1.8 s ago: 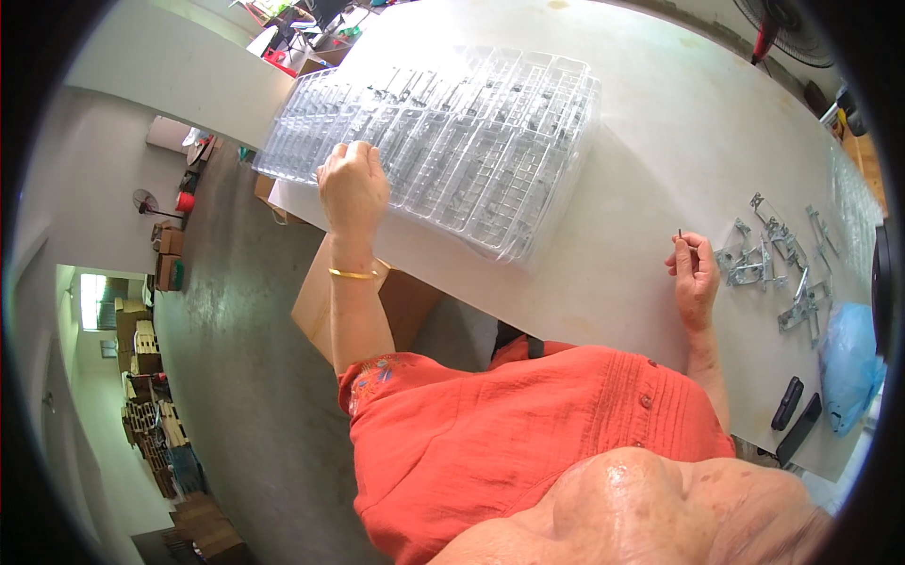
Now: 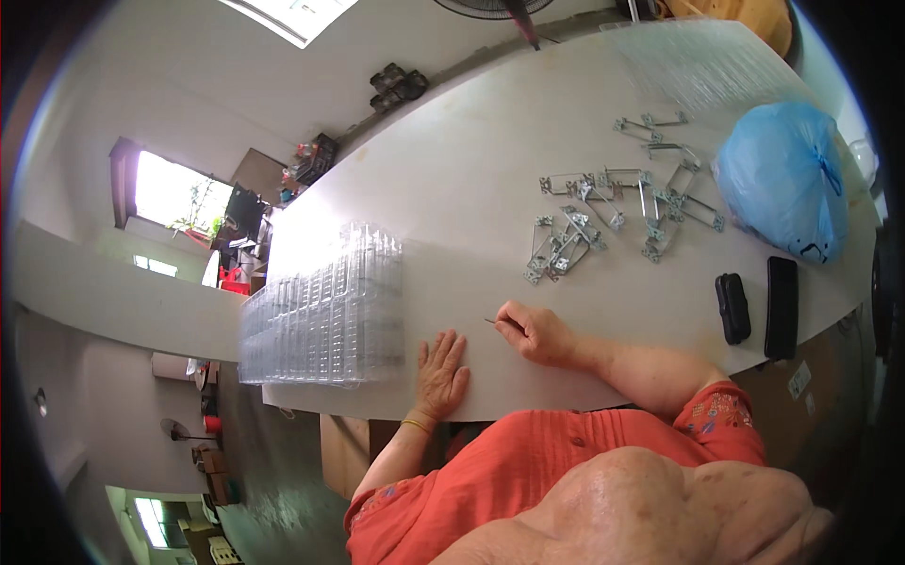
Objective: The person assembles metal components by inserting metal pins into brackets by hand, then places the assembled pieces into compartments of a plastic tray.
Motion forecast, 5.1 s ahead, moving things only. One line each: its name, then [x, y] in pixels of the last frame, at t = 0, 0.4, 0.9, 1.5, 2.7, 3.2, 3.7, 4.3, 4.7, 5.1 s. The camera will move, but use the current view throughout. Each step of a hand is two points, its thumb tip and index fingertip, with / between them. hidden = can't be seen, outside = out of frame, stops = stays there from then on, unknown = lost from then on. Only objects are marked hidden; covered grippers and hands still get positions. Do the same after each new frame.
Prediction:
thin dark metal pin: [493, 322] [491, 316] [493, 311] [503, 303] [490, 360] [489, 352] [498, 340] [534, 261] [460, 277] [466, 279]
silver hinged metal bracket: [574, 236] [574, 236] [574, 236] [574, 236] [580, 228] [586, 224] [485, 244] [455, 296] [458, 303] [464, 302]
left hand: [464, 368]/[458, 336] [460, 366]/[458, 337] [460, 364]/[459, 336] [466, 358]/[464, 332] [561, 221]/[573, 215] [566, 222]/[571, 219] [476, 246]/[487, 255] [442, 286]/[474, 276] [450, 287]/[477, 284] [455, 290]/[483, 289]
right hand: [500, 326]/[503, 320] [499, 323]/[501, 317] [500, 317]/[503, 313] [508, 308]/[512, 309] [503, 365]/[504, 361] [501, 360]/[504, 354] [509, 345]/[507, 340] [539, 268]/[539, 264] [472, 280]/[468, 273] [478, 282]/[474, 278]

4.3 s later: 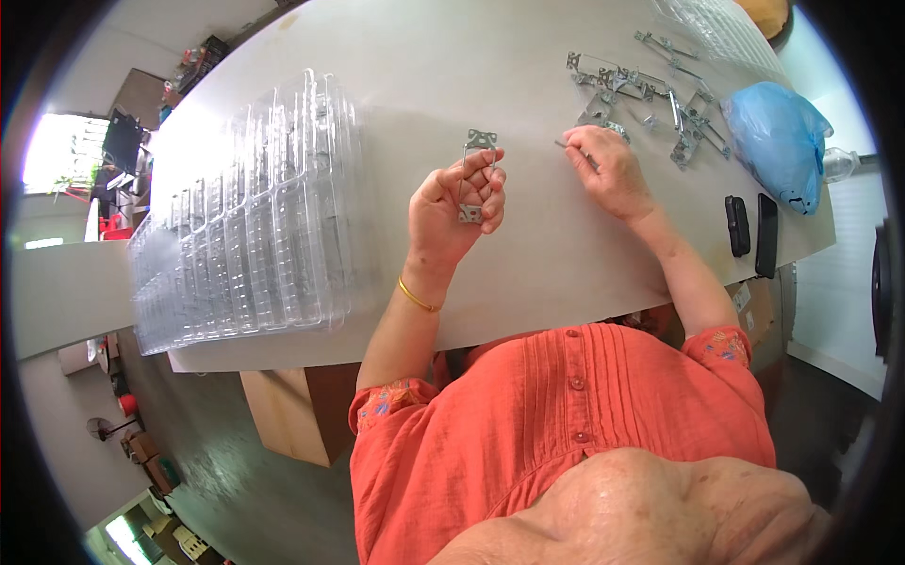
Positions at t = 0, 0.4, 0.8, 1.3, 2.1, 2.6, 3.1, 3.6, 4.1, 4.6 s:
thin dark metal pin: [561, 144] [490, 148] [493, 153] [496, 160] [524, 133] [496, 159] [498, 162] [499, 165] [504, 167] [516, 137]
silver hinged metal bracket: [477, 175] [469, 184] [478, 183] [481, 172] [511, 187] [469, 185] [473, 178] [484, 176] [506, 188] [497, 184]
left hand: [451, 161]/[497, 151] [453, 165]/[498, 162] [465, 169]/[502, 169] [479, 175]/[497, 173] [513, 197]/[518, 193] [452, 169]/[495, 171] [465, 174]/[493, 173] [485, 183]/[501, 179] [505, 194]/[512, 198] [497, 189]/[518, 198]
right hand: [568, 153]/[568, 148] [508, 154]/[510, 144] [510, 159]/[511, 152] [511, 166]/[514, 159] [525, 145]/[524, 146] [512, 166]/[507, 163] [514, 168]/[513, 163] [515, 158]/[506, 169] [512, 165]/[514, 183] [524, 147]/[523, 157]

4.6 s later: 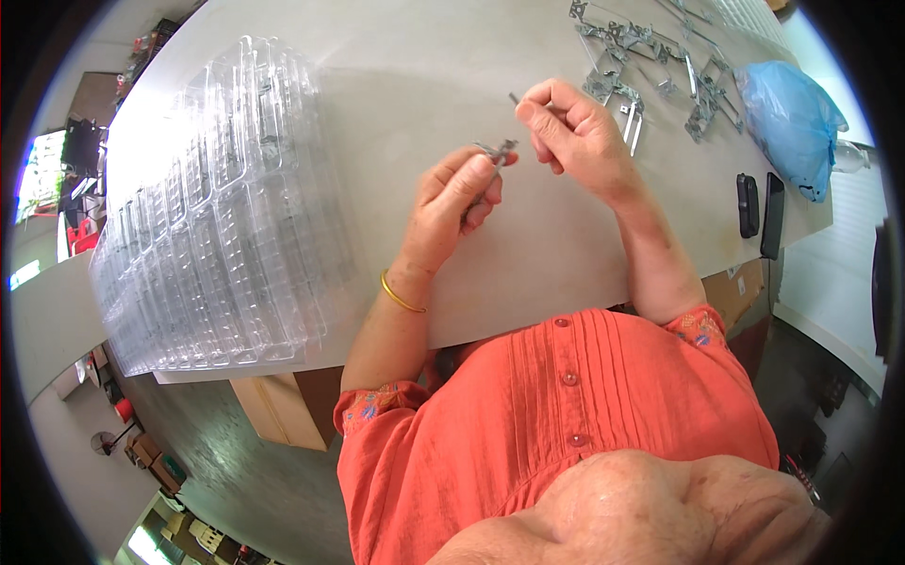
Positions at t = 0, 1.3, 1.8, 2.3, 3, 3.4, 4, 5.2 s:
thin dark metal pin: [515, 99] [490, 120] [525, 80] [508, 113] [502, 110] [503, 111] [508, 117] [499, 115]
silver hinged metal bracket: [493, 158] [438, 139] [484, 129] [487, 155] [474, 136] [484, 141] [494, 149] [470, 134]
left hand: [493, 164]/[517, 173] [433, 149]/[423, 106] [479, 161]/[455, 114] [450, 141]/[486, 153] [454, 147]/[474, 145] [478, 158]/[488, 158] [497, 165]/[496, 166] [451, 147]/[473, 152]
right hand: [525, 111]/[523, 123] [501, 124]/[495, 139] [537, 91]/[525, 101] [522, 127]/[523, 124] [519, 124]/[526, 116] [518, 130]/[518, 111] [519, 124]/[508, 125] [514, 124]/[507, 119]

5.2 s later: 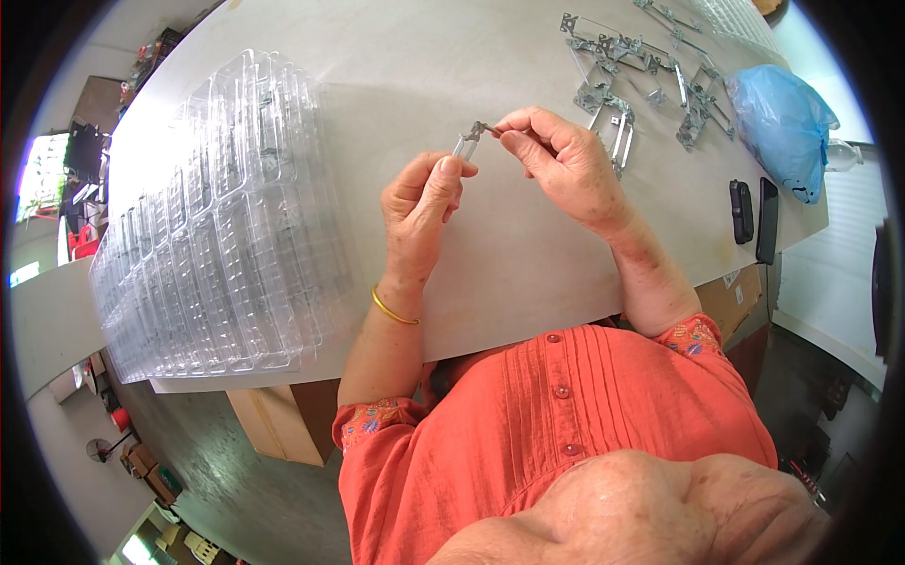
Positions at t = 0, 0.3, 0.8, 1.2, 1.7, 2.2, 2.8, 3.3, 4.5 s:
thin dark metal pin: [492, 129] [494, 132] [497, 135] [501, 134] [489, 133] [491, 140] [509, 139] [511, 115] [536, 81]
silver hinged metal bracket: [464, 148] [478, 158] [490, 163] [505, 176] [461, 149] [471, 153] [487, 155] [476, 143] [522, 153]
left hand: [445, 161]/[467, 166] [464, 167]/[482, 180] [481, 178]/[490, 189] [499, 191]/[498, 199] [445, 156]/[468, 171] [458, 162]/[477, 175] [489, 169]/[489, 176] [480, 156]/[479, 167] [504, 170]/[498, 166]
right hand: [507, 137]/[500, 133] [513, 122]/[493, 130] [517, 120]/[498, 147] [511, 134]/[513, 153] [506, 140]/[502, 148] [506, 149]/[505, 157] [517, 141]/[513, 152] [517, 128]/[513, 139] [543, 91]/[534, 97]

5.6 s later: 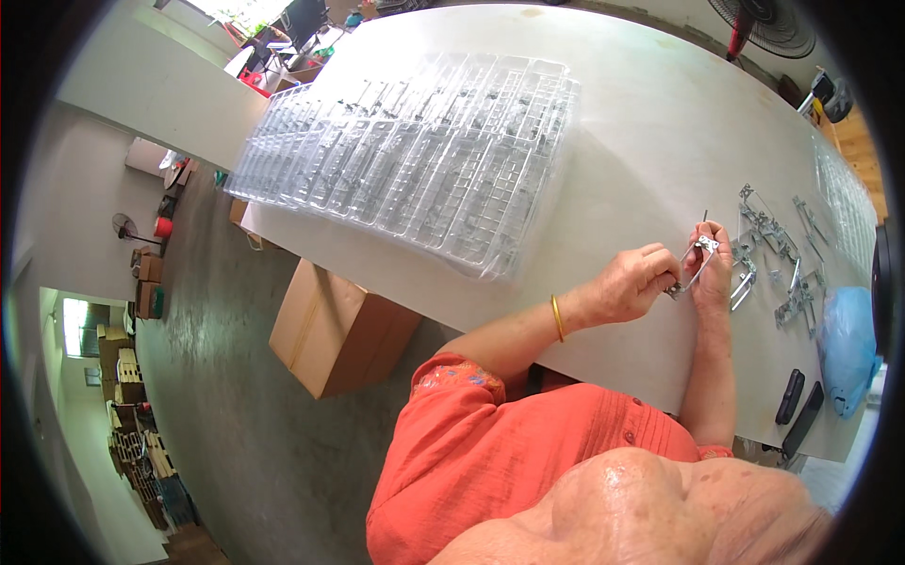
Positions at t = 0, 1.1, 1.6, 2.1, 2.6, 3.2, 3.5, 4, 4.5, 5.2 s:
thin dark metal pin: [706, 216] [688, 212] stops
silver hinged metal bracket: [690, 267] [388, 84] [404, 94] [408, 92] [413, 98] [373, 99] stops
left hand: [671, 278]/[672, 278] [372, 98]/[373, 95] [388, 101]/[391, 100] [395, 101]/[397, 100] [399, 106]/[402, 104] [326, 126]/[338, 123] [309, 148]/[322, 142] [330, 165]/[339, 163] [313, 156]/[323, 153] [315, 160]/[323, 155]
right hand: [707, 223]/[701, 225] [688, 218]/[682, 226] stops

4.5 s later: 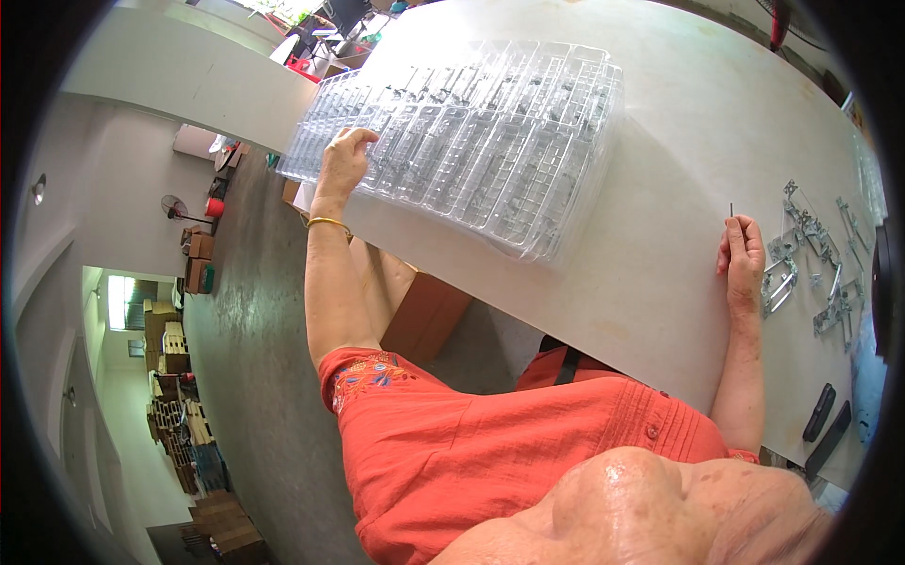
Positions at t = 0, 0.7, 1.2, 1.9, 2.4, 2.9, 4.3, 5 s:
thin dark metal pin: [731, 210] [730, 210] [729, 209] [711, 210] [682, 209] [679, 214] [699, 213] [731, 198]
silver hinged metal bracket: [776, 280] [776, 280] [776, 280] [776, 280] [776, 280] [774, 273] [710, 199] [685, 215]
left hand: [363, 140]/[373, 136] [366, 143]/[373, 138] [407, 160]/[406, 150] [420, 127]/[421, 120] [769, 280]/[765, 268] [772, 274]/[759, 261] [695, 168]/[697, 185] [679, 193]/[691, 196]
right hand: [732, 217]/[726, 223] [731, 218]/[725, 223] [729, 217]/[724, 221] [711, 222]/[709, 225] [678, 231]/[684, 220] [668, 241]/[681, 235] [699, 225]/[699, 224] [738, 209]/[740, 213]

